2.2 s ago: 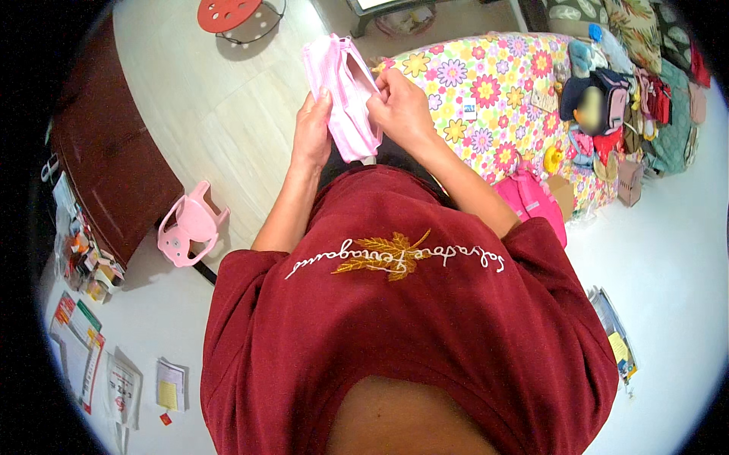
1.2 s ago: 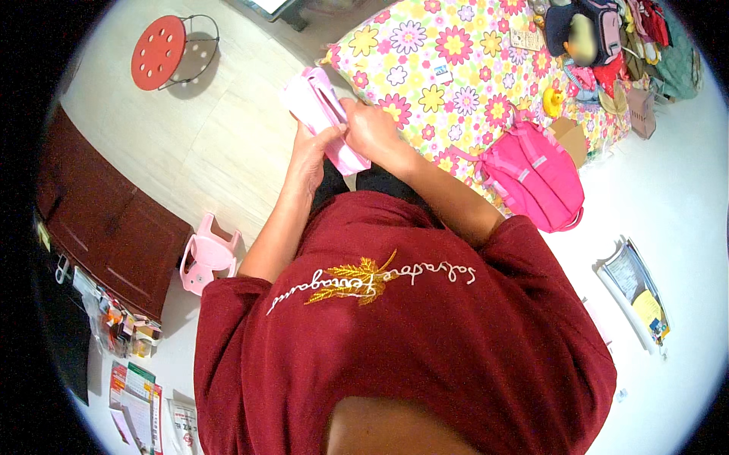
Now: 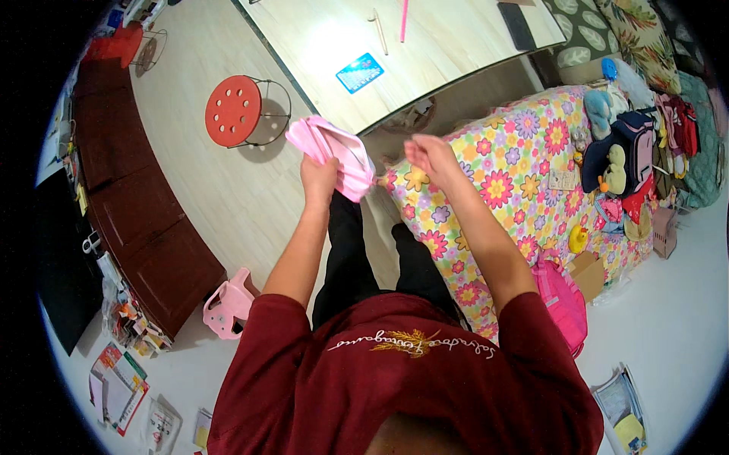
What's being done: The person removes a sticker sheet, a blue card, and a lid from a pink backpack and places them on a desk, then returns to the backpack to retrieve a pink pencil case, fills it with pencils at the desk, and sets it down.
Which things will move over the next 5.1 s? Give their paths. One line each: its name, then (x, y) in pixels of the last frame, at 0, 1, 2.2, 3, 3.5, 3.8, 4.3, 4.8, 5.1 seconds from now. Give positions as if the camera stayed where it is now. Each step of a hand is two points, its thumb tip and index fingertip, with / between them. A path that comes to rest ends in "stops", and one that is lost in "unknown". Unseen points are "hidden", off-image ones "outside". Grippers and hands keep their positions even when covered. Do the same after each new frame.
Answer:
pink pencil case: (335, 155) (289, 101) (333, 99) (322, 96) (323, 102) stops
blue card: (359, 73) (363, 67) (389, 106) (312, 77) hidden hidden hidden hidden hidden
left hand: (333, 159)/(330, 152) (284, 104)/(283, 94) (334, 101)/(317, 89) (336, 105)/(320, 88) (333, 106)/(324, 95) (326, 91)/(317, 89) (307, 76)/(314, 67) stops
right hand: (418, 137)/(414, 140) (366, 75)/(396, 88) (383, 107)/(429, 108) (335, 87)/(336, 78) (333, 100)/(336, 95) (334, 103)/(340, 101) (331, 94)/(341, 92) (314, 69)/(316, 66) (312, 70)/(313, 67)

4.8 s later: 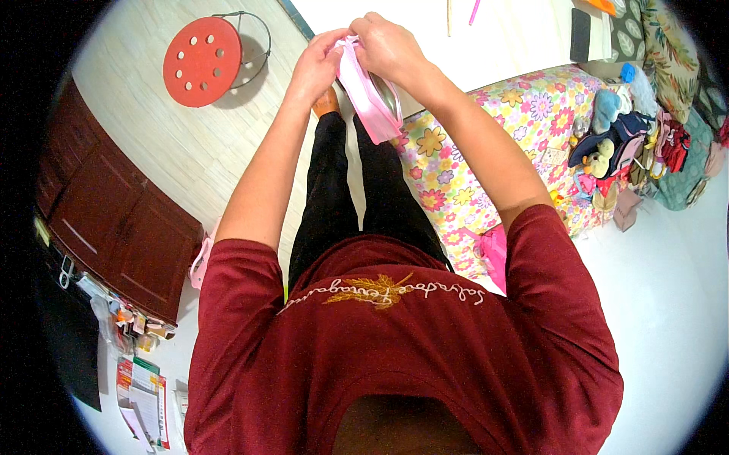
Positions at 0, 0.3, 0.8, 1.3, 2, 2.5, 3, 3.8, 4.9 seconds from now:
pink pencil case: (368, 91) (369, 91) (374, 90) (365, 91) (375, 113) (389, 92) (387, 122) (371, 128) (372, 121)
left hand: (343, 48)/(348, 33) (342, 47)/(346, 33) (349, 44)/(355, 34) (353, 33)/(359, 35) (383, 54)/(376, 39) (382, 37)/(375, 21) (382, 54)/(362, 48) (358, 64)/(343, 61) (366, 52)/(348, 48)
right hand: (358, 41)/(358, 35) (356, 43)/(355, 37) (366, 43)/(358, 34) (372, 44)/(373, 39) (385, 60)/(385, 62) (397, 41)/(391, 46) (392, 72)/(395, 72) (399, 142)/(400, 140) (398, 132)/(401, 128)

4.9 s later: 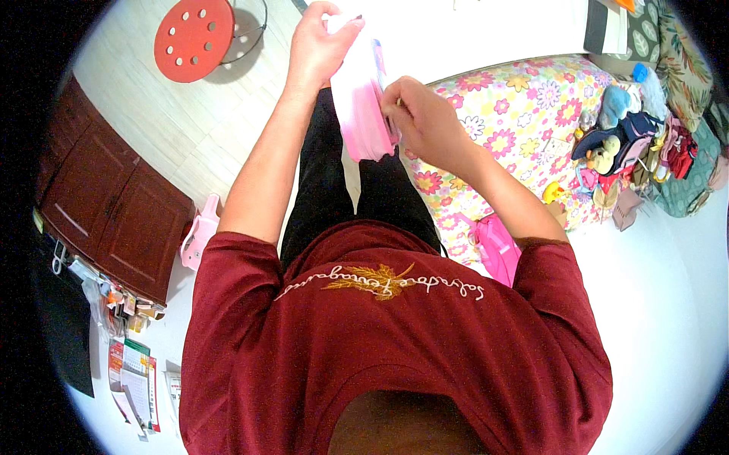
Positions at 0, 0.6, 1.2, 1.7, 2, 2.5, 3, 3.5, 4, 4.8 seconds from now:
pink pencil case: (362, 93) (366, 73) (368, 41) (368, 25) (382, 22) (358, 25) (369, 5) (371, 12) (362, 8) (372, 3)
left hand: (360, 20)/(340, 16) (338, 11)/(325, 4) (368, 50)/(367, 38) (352, 27)/(363, 21) (371, 36)/(347, 17) (360, 45)/(358, 47) (383, 15)/(376, 22) (393, 23)/(392, 22) (388, 20)/(384, 18) (397, 63)/(393, 57)
right hand: (390, 106)/(393, 102) (396, 94)/(414, 60) (385, 49)/(394, 33) (375, 28)/(392, 10) (413, 26)/(386, 28) (397, 78)/(399, 72) (391, 69)/(404, 64) (417, 61)/(422, 58) (416, 57)/(419, 55) (411, 61)/(416, 63)

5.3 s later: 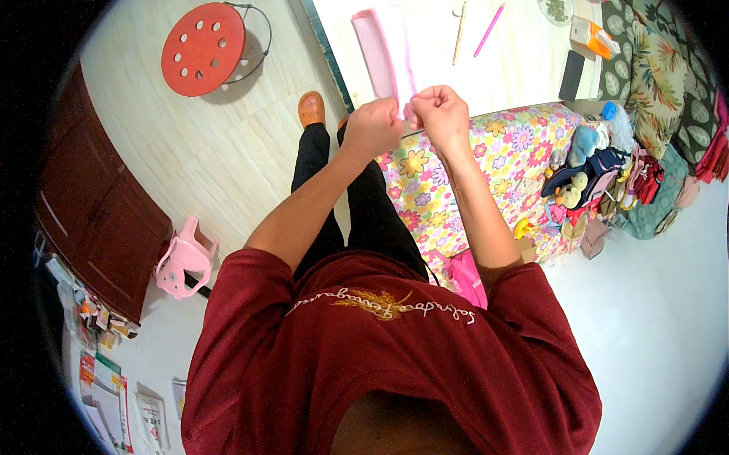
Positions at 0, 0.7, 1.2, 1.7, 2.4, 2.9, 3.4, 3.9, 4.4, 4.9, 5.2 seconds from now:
pink pencil case: (387, 57) (386, 47) (380, 49) (386, 93) (376, 100) (369, 83) (357, 81) (359, 79) (360, 75) (372, 67) (373, 66)
left hand: (397, 116)/(388, 116) (392, 88)/(381, 97) (393, 89)/(380, 99) (379, 153)/(372, 146) (368, 93)/(362, 93) (364, 84)/(368, 85) (343, 93)/(343, 86) (361, 84)/(339, 72) (366, 87)/(345, 71) (366, 86)/(344, 65) (367, 85)/(345, 65)
right hand: (416, 100)/(420, 99) (412, 106)/(413, 93) (422, 100)/(417, 93) (404, 43)/(408, 37) (370, 42)/(380, 36) (398, 95)/(406, 60) (378, 106)/(382, 75) (373, 110)/(383, 73) (396, 87)/(392, 72) (372, 88)/(380, 77) (373, 88)/(381, 76)

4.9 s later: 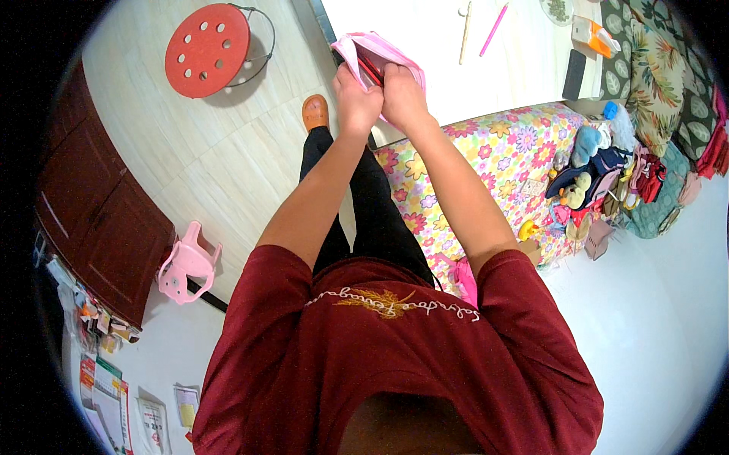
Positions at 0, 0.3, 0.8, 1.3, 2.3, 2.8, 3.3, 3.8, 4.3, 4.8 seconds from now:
pink pencil case: (379, 66) (380, 65) (380, 67) (377, 70) (381, 73) (399, 68) (425, 68) (424, 69) (381, 12) outside
bunch of red pencils: (370, 72) (371, 68) (374, 67) (376, 70) (378, 76) (394, 67) (418, 92) (428, 85) (450, 98) (460, 60)
bunch of plain wooden pencils: hidden (368, 75) (370, 75) (365, 75) hidden hidden hidden (421, 87) (442, 86) (456, 52)
left hand: (374, 84)/(351, 64) (375, 83)/(352, 64) (379, 86)/(355, 65) (368, 89)/(356, 74) (404, 117)/(404, 119) (402, 118)/(405, 108) (407, 119)/(392, 111) (410, 118)/(392, 105) (386, 49)/(383, 52) outside
right hand: (379, 87)/(387, 76) (380, 87)/(388, 75) (382, 85)/(393, 80) (380, 90)/(384, 87) (387, 82)/(391, 82) (393, 72)/(403, 72) (411, 73)/(404, 69) (414, 65)/(411, 68) (436, 96)/(424, 90) (450, 58)/(445, 43)

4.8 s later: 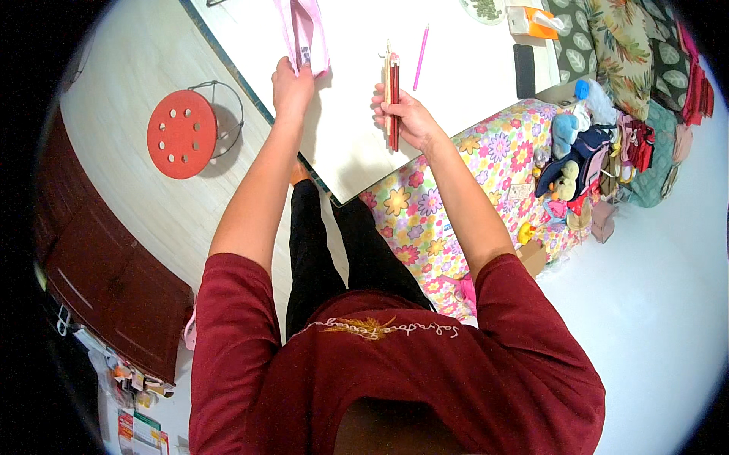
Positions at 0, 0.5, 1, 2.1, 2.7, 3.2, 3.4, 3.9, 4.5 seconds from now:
pink pencil case: (304, 32) (299, 28) (299, 28) (295, 31) (295, 34) (312, 34) (318, 30) (318, 34) (312, 46)
bunch of red pencils: (394, 102) (412, 80) (426, 74) (451, 61) (444, 59) (436, 47) (419, 37) (351, 14) (339, 20)
bunch of plain wooden pencils: (386, 98) (406, 76) (399, 67) stops
left hand: (305, 64)/(291, 62) (310, 68)/(293, 60) (308, 68)/(305, 66) (301, 67)/(296, 68) (303, 73)/(299, 69) (313, 74)/(297, 60) (323, 64)/(294, 50) (299, 51)/(300, 45) (305, 59)/(302, 62)
right hand: (383, 105)/(377, 89) (403, 83)/(409, 78) (422, 65)/(416, 63) (439, 84)/(461, 78) (442, 84)/(452, 81) (442, 67)/(429, 63) (416, 54)/(404, 47) (347, 39)/(358, 41) (335, 49)/(350, 52)

